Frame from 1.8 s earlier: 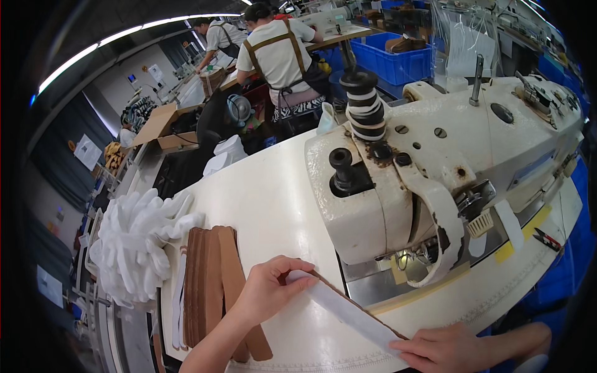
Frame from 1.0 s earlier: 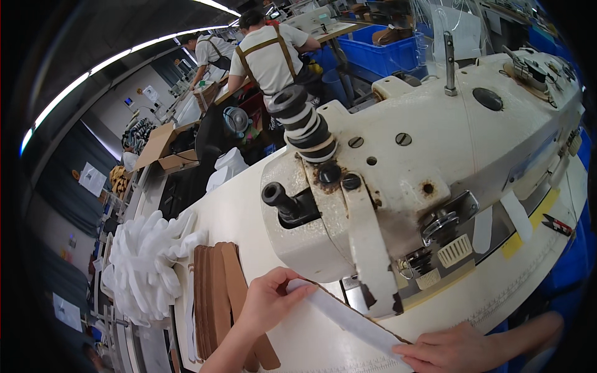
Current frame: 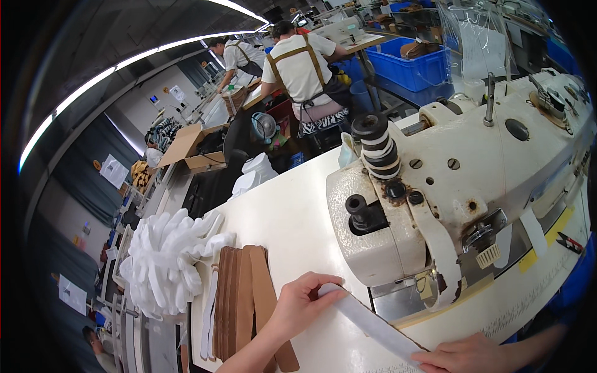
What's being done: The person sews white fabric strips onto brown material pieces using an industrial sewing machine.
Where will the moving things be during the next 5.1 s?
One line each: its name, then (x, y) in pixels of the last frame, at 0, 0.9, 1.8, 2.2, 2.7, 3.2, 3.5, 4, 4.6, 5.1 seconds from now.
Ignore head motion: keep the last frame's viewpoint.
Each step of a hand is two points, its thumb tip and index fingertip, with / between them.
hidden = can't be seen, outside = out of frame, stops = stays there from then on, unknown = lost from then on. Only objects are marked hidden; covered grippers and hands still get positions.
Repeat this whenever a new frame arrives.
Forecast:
white fabric strip layered on brown piece: (373, 325) (373, 325) (384, 336) (379, 331) (379, 331) (384, 332) (390, 338) (413, 333) (417, 330) (412, 336)
left hand: (342, 293)/(339, 282) (351, 317)/(352, 298) (373, 334)/(363, 314) (393, 364)/(404, 350) (395, 364)/(408, 350) (369, 321)/(365, 303) (377, 321)/(369, 300) (407, 325)/(407, 308) (404, 314)/(406, 297) (382, 303)/(388, 284)
right hand: (427, 369)/(421, 358) (426, 370)/(421, 358) outside/(434, 364) outside/(433, 368) (452, 370)/(437, 362) outside outside (426, 293)/(418, 282) (440, 297)/(423, 288) (428, 308)/(412, 301)

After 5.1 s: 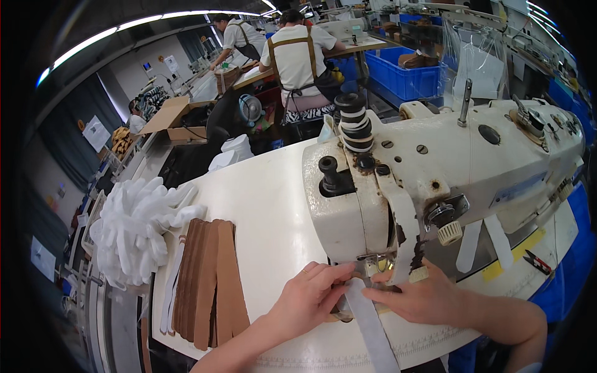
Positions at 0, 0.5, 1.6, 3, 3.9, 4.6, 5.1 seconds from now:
white fabric strip layered on brown piece: (371, 328) (385, 326) (372, 318) (375, 323) (367, 322) stops
left hand: (344, 291)/(352, 272) (353, 284)/(357, 279) (361, 301)/(361, 277) (362, 327)/(374, 317) outside outside outside
right hand: (389, 303)/(373, 293) (396, 310)/(375, 301) (386, 303)/(379, 288) outside outside outside outside

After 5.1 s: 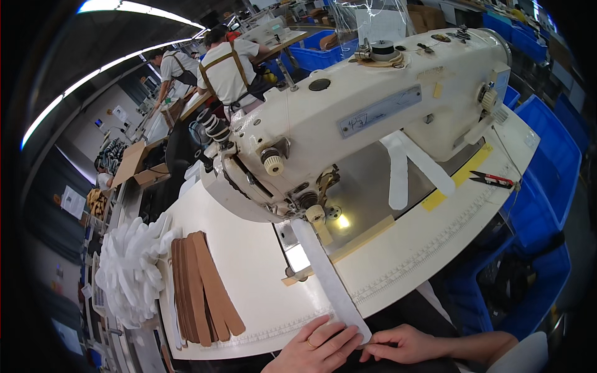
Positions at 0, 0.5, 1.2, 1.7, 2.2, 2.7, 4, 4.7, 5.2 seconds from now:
white fabric strip layered on brown piece: (329, 280) (328, 277) (332, 277) (325, 268) (323, 263) (317, 247) (313, 241) (326, 258) (299, 256)
left hand: (347, 351)/(357, 339) (352, 346)/(359, 336) (340, 271)/(321, 241) (337, 269)/(314, 242) (331, 265)/(315, 238) (325, 263)/(316, 242) (327, 272)/(324, 257) (315, 266)/(316, 252) (303, 266)/(303, 258)
right hand: (369, 354)/(362, 357) (381, 333)/(370, 330) (376, 341)/(363, 332) (374, 337)/(359, 327) (367, 317)/(348, 307) (358, 291)/(338, 284) (350, 259)/(331, 256) (346, 249)/(347, 245) (343, 239)/(352, 237)

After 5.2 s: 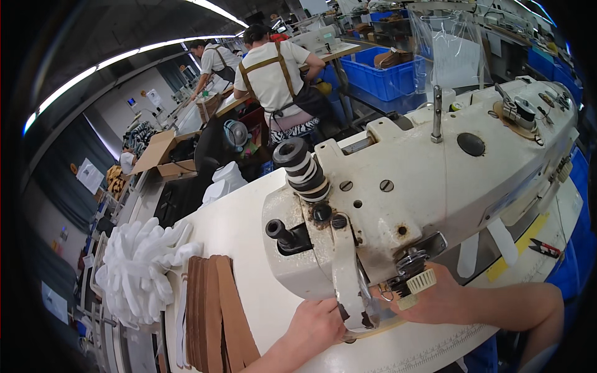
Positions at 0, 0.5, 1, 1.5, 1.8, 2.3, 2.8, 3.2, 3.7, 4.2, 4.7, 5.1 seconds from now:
white fabric strip layered on brown piece: (347, 311) (317, 305) (288, 296) (340, 318) (367, 349) (367, 347) (381, 346) (380, 345) (377, 346) (378, 345) (374, 342) (376, 339)
left hand: (344, 315)/(346, 308) (356, 307)/(348, 297) (337, 316)/(347, 301) (349, 328)/(349, 297) (352, 327)/(340, 298) (374, 326)/(365, 295) (374, 317)/(368, 293) (374, 324)/(366, 296) (377, 322)/(370, 290) (376, 320)/(367, 292) (381, 326)/(368, 299) (382, 324)/(370, 299)
right hand: (398, 298)/(410, 297) (402, 301)/(408, 298) (400, 303)/(407, 298) (401, 307)/(391, 303) (399, 308)/(385, 304) (399, 308)/(409, 307) (397, 305)/(385, 299) (396, 302)/(383, 295) (396, 301)/(381, 292) (396, 300)/(386, 295) (403, 309)/(384, 303) (403, 307)/(386, 302)

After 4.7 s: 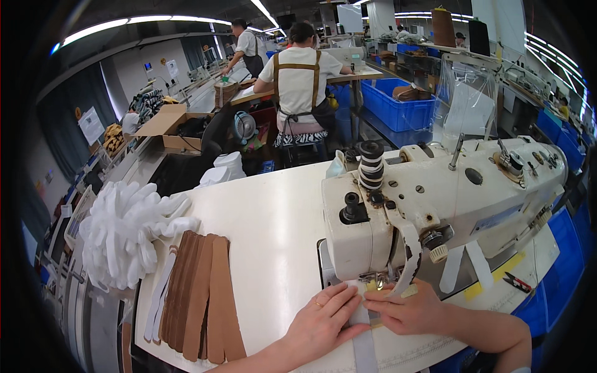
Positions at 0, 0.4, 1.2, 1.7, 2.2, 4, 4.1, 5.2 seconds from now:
white fabric strip layered on brown piece: (362, 336) (365, 332) (360, 301) (357, 287) (356, 285) (155, 291) stops
left hand: (364, 325)/(357, 299) (366, 324)/(359, 299) (364, 324)/(360, 300) (363, 321)/(361, 305) (353, 311)/(357, 300) (194, 308)/(187, 291) (209, 316)/(204, 295) (292, 372)/(283, 349)
right hand: (385, 313)/(370, 304) (386, 311)/(372, 303) (389, 310)/(373, 307) (386, 310)/(373, 305) (385, 309)/(370, 303) (392, 299)/(377, 297) (391, 300)/(377, 298) (303, 342)/(293, 318)

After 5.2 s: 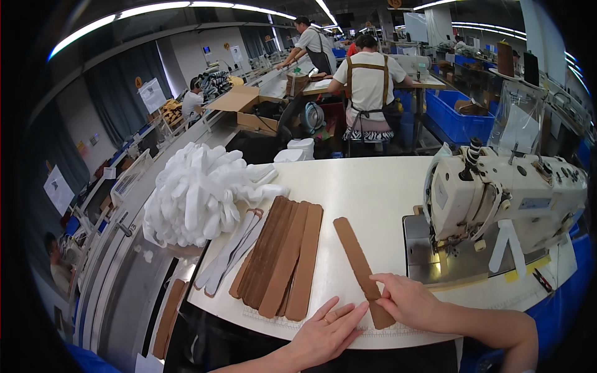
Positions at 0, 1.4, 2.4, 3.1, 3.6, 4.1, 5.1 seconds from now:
brown material strip: (361, 269) (418, 292) stops
brown material strip: (363, 272) (362, 259) (327, 264) stops
white fabric strip: (499, 245) (506, 248) (510, 270) (504, 283) (503, 279) (502, 279) (489, 264)
left hand: (361, 333)/(366, 305) (371, 299)/(382, 283) (481, 292)/(478, 289) (481, 301)/(474, 279) (477, 296)/(473, 279) (476, 295)/(472, 280) (440, 298)/(452, 292)
right hand: (378, 303)/(376, 279) (489, 274)/(492, 260) (486, 316)/(494, 300) (490, 297)/(490, 280) (490, 302)/(493, 276) (489, 304)/(493, 276) (490, 246)/(492, 238)

